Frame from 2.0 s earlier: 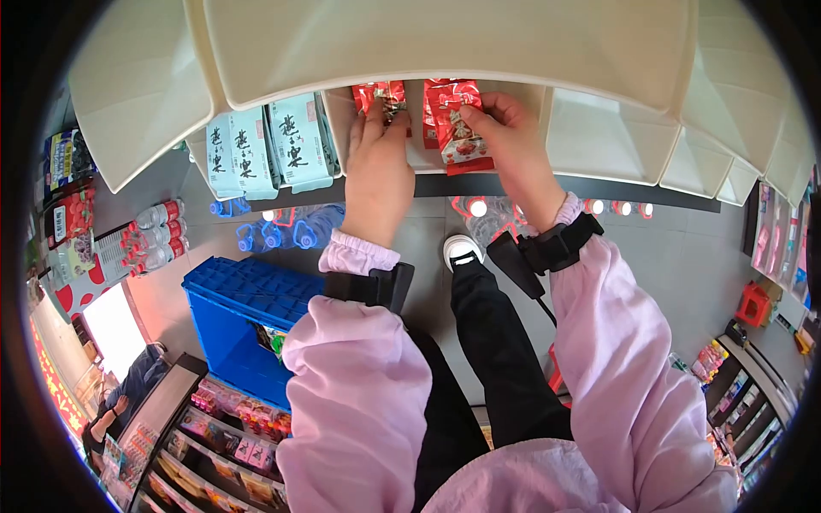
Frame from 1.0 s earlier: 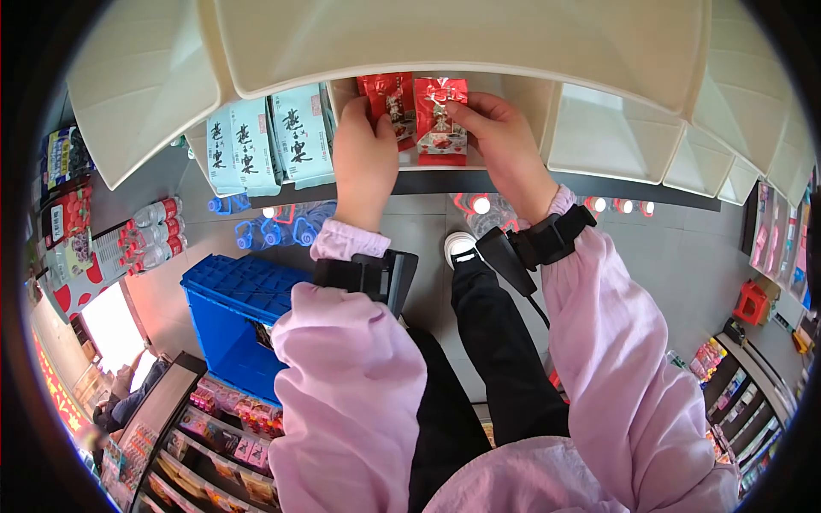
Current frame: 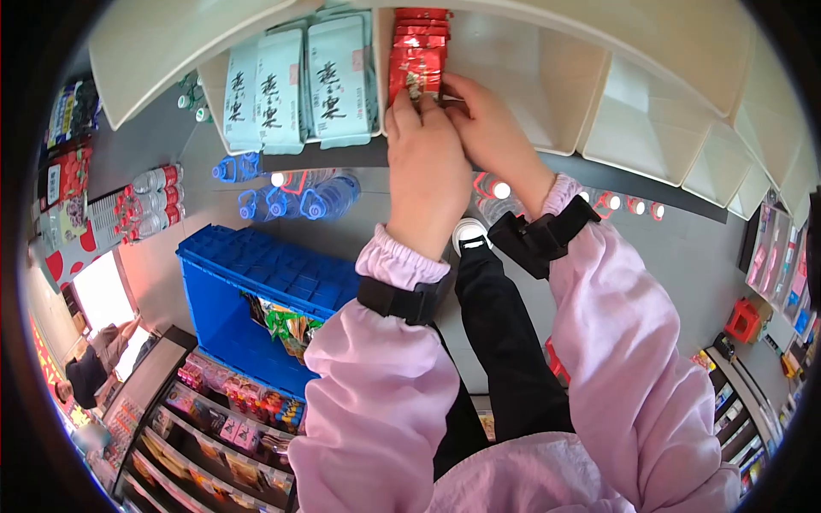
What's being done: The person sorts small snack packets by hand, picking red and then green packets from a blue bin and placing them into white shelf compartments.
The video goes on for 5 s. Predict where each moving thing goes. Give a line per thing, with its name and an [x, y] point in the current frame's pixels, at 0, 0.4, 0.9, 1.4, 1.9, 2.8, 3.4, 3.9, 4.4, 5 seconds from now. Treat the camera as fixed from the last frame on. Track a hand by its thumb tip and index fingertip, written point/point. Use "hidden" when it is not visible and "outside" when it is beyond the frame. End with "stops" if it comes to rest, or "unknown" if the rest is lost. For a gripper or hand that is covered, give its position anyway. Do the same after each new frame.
red tea snack packet: hidden hidden hidden hidden hidden hidden hidden [320, 338] [314, 343] [315, 365]
left hand: [441, 134]/[423, 95] [401, 266]/[393, 219] [311, 402]/[308, 393] [303, 387]/[303, 381] [324, 345]/[327, 344] [311, 340]/[313, 338] [315, 350]/[319, 349] [320, 344]/[324, 342] [315, 347]/[316, 346] [316, 371]/[314, 366]
right hand: [449, 107]/[441, 83] [458, 188]/[457, 143] [328, 393]/[315, 378] [315, 368]/[315, 364] [314, 350]/[310, 349] [302, 339]/[295, 339] [301, 345]/[297, 346] [314, 345]/[311, 346] [311, 352]/[305, 352] [312, 365]/[315, 361]

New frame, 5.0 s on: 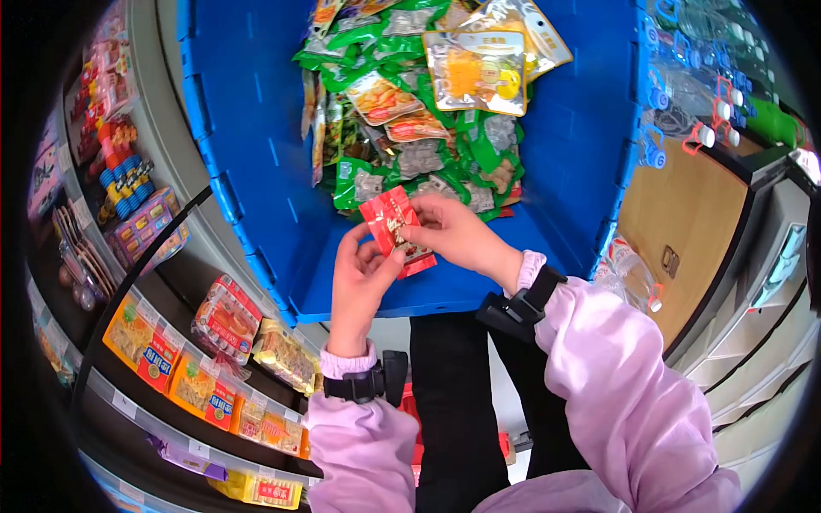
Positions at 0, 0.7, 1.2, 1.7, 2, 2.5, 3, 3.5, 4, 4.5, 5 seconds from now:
red tea snack packet: [398, 232] [432, 197] [384, 196] [383, 180] [339, 179] [401, 224] [648, 421] [716, 423] [737, 355] [751, 313] [750, 312]
green snack packet with clear window: [498, 169] [500, 171] [419, 133] [415, 139] stops
small green snack packet: hidden hidden hidden [372, 97] [366, 118] stops
left hand: [400, 253]/[382, 226] [438, 191]/[437, 186] [380, 190]/[385, 182] [386, 180]/[386, 166] [337, 173]/[340, 165] [397, 235]/[387, 211] [631, 473]/[644, 455] [722, 446]/[728, 438] [747, 364]/[751, 356] [749, 340]/[762, 321] [750, 361]/[763, 345]
right hand: [401, 231]/[396, 220] [485, 194]/[486, 185] [409, 179]/[412, 167] [385, 137]/[378, 116] [426, 98]/[411, 82] [412, 243]/[405, 213] [675, 448]/[682, 409] [712, 445]/[718, 427] [735, 374]/[734, 368] [745, 333]/[749, 321] [734, 361]/[741, 345]

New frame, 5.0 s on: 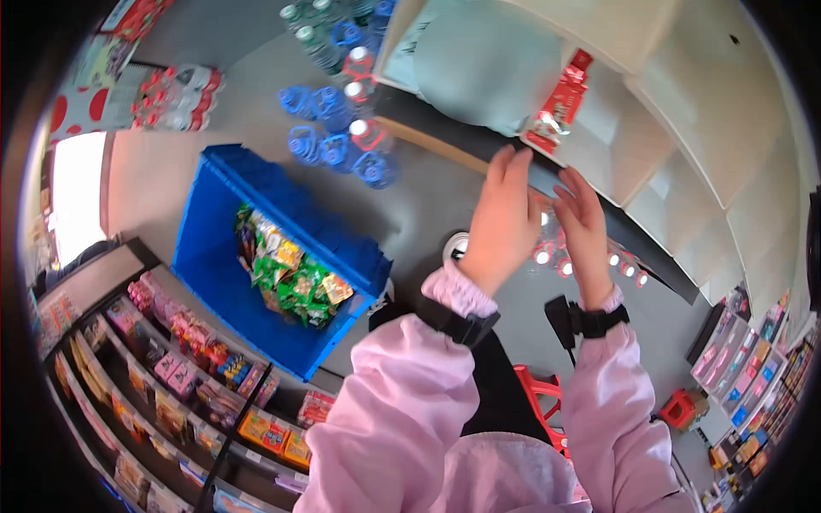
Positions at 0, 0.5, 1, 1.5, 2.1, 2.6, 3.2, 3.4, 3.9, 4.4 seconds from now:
bunch of orange, gold and green snack packets: [335, 287] [335, 287] [335, 287] [335, 287] [335, 287] [335, 287] [328, 282] [310, 281] [282, 274] [304, 277]
left hand: [524, 195]/[524, 153] [304, 358]/[303, 347] [263, 365]/[261, 356] [269, 345]/[268, 336] [297, 343]/[298, 335] [316, 303]/[316, 299] [315, 286]/[321, 283] [298, 291]/[302, 286] [276, 287]/[281, 282] [285, 287]/[288, 281]
right hand: [558, 203]/[569, 169] [331, 339]/[324, 314] [258, 356]/[255, 345] [261, 326]/[260, 318] [294, 320]/[294, 317] [325, 275]/[327, 255] [319, 256]/[332, 251] [303, 259]/[318, 245] [284, 258]/[298, 233] [307, 248]/[319, 244]

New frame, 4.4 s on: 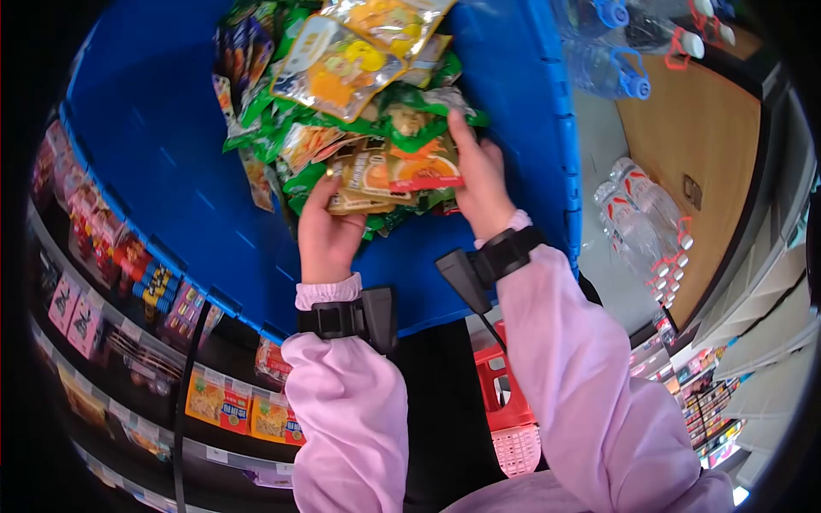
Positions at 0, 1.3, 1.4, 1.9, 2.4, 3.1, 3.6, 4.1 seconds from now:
bunch of orange, gold and green snack packets: [395, 169] [266, 86] [257, 80] [274, 97] [274, 97] [274, 97] [274, 97] hidden
green snack packet with clear window: hidden [314, 231] [314, 231] [313, 209] [263, 185] [220, 148] [220, 148] hidden
bunch of green pea and orange snack packets: hidden [361, 173] [361, 173] [369, 163] [344, 160] [303, 140] [330, 155] [260, 87]
left hand: [334, 178]/[340, 164] [198, 67]/[216, 55] [209, 82]/[233, 70] [341, 205]/[334, 202] [275, 177]/[290, 185] [247, 187]/[261, 180] [271, 135]/[294, 118] [206, 106]/[234, 83]
right hand: [451, 116]/[456, 114] outside outside/[274, 9] [383, 150]/[403, 155] [364, 123]/[363, 124] [328, 108]/[326, 107] [352, 104]/[341, 110] [290, 54]/[279, 59]

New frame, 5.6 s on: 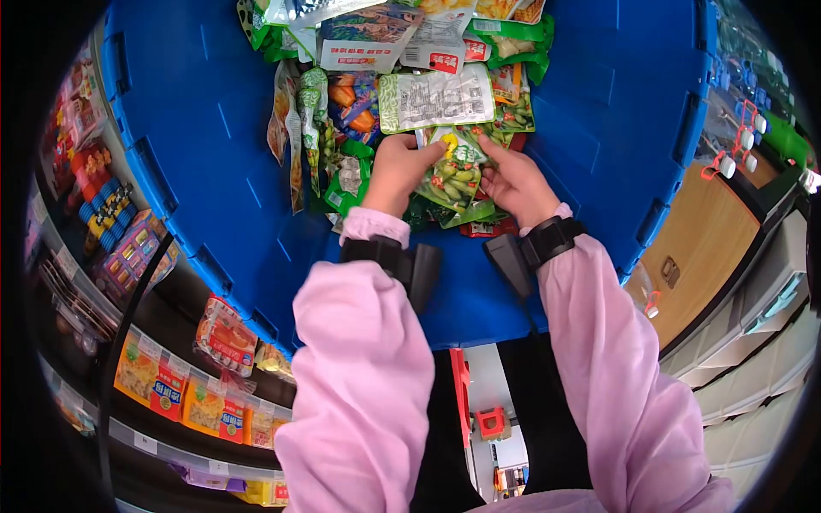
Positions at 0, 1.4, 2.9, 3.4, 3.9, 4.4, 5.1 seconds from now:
green pea snack packet: [452, 169] [426, 58] [426, 58] hidden hidden hidden hidden
small stack of red tea snack packets: hidden [496, 184] [394, 235] outside hidden hidden hidden
left hand: [438, 146]/[429, 147] outside [397, 241]/[391, 222] outside/[365, 493] unknown
right hand: [480, 137]/[478, 144] outside [497, 243]/[495, 241] outside unknown

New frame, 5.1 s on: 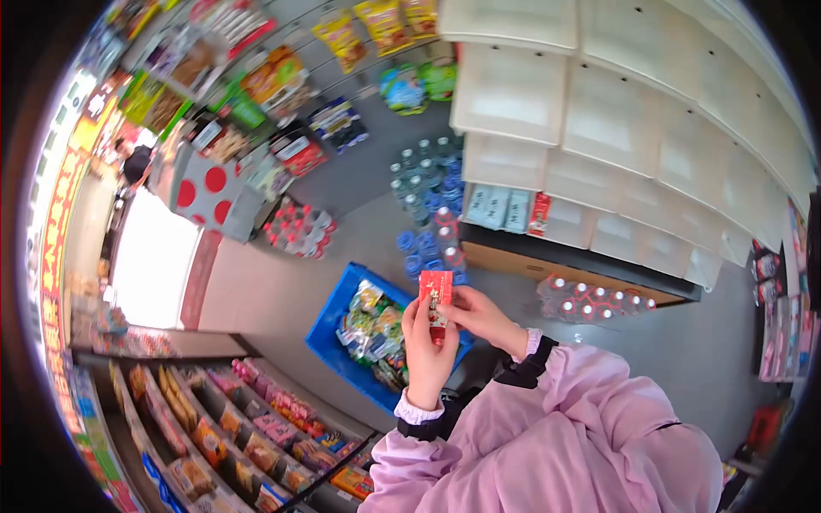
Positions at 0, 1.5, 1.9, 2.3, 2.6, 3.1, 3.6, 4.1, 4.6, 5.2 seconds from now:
small stack of red tea snack packets: [436, 303] [565, 238] [568, 210] [562, 197] [560, 194] [558, 187] [555, 180] [555, 180] hidden hidden
left hand: [449, 324]/[428, 299] [556, 244]/[553, 241] [566, 225]/[567, 222] [562, 221]/[563, 214] [559, 202]/[559, 201] [563, 192]/[565, 191] [506, 285]/[506, 273] [428, 360]/[428, 358] [432, 349]/[433, 345] [432, 346]/[435, 346]
right hand: [443, 307]/[438, 297] [567, 245]/[566, 243] [569, 211]/[569, 211] [563, 197]/[565, 195] [564, 189]/[565, 185] [571, 188]/[571, 184] [542, 278]/[540, 271] [448, 351]/[443, 346] [432, 342]/[432, 336] [436, 340]/[433, 339]

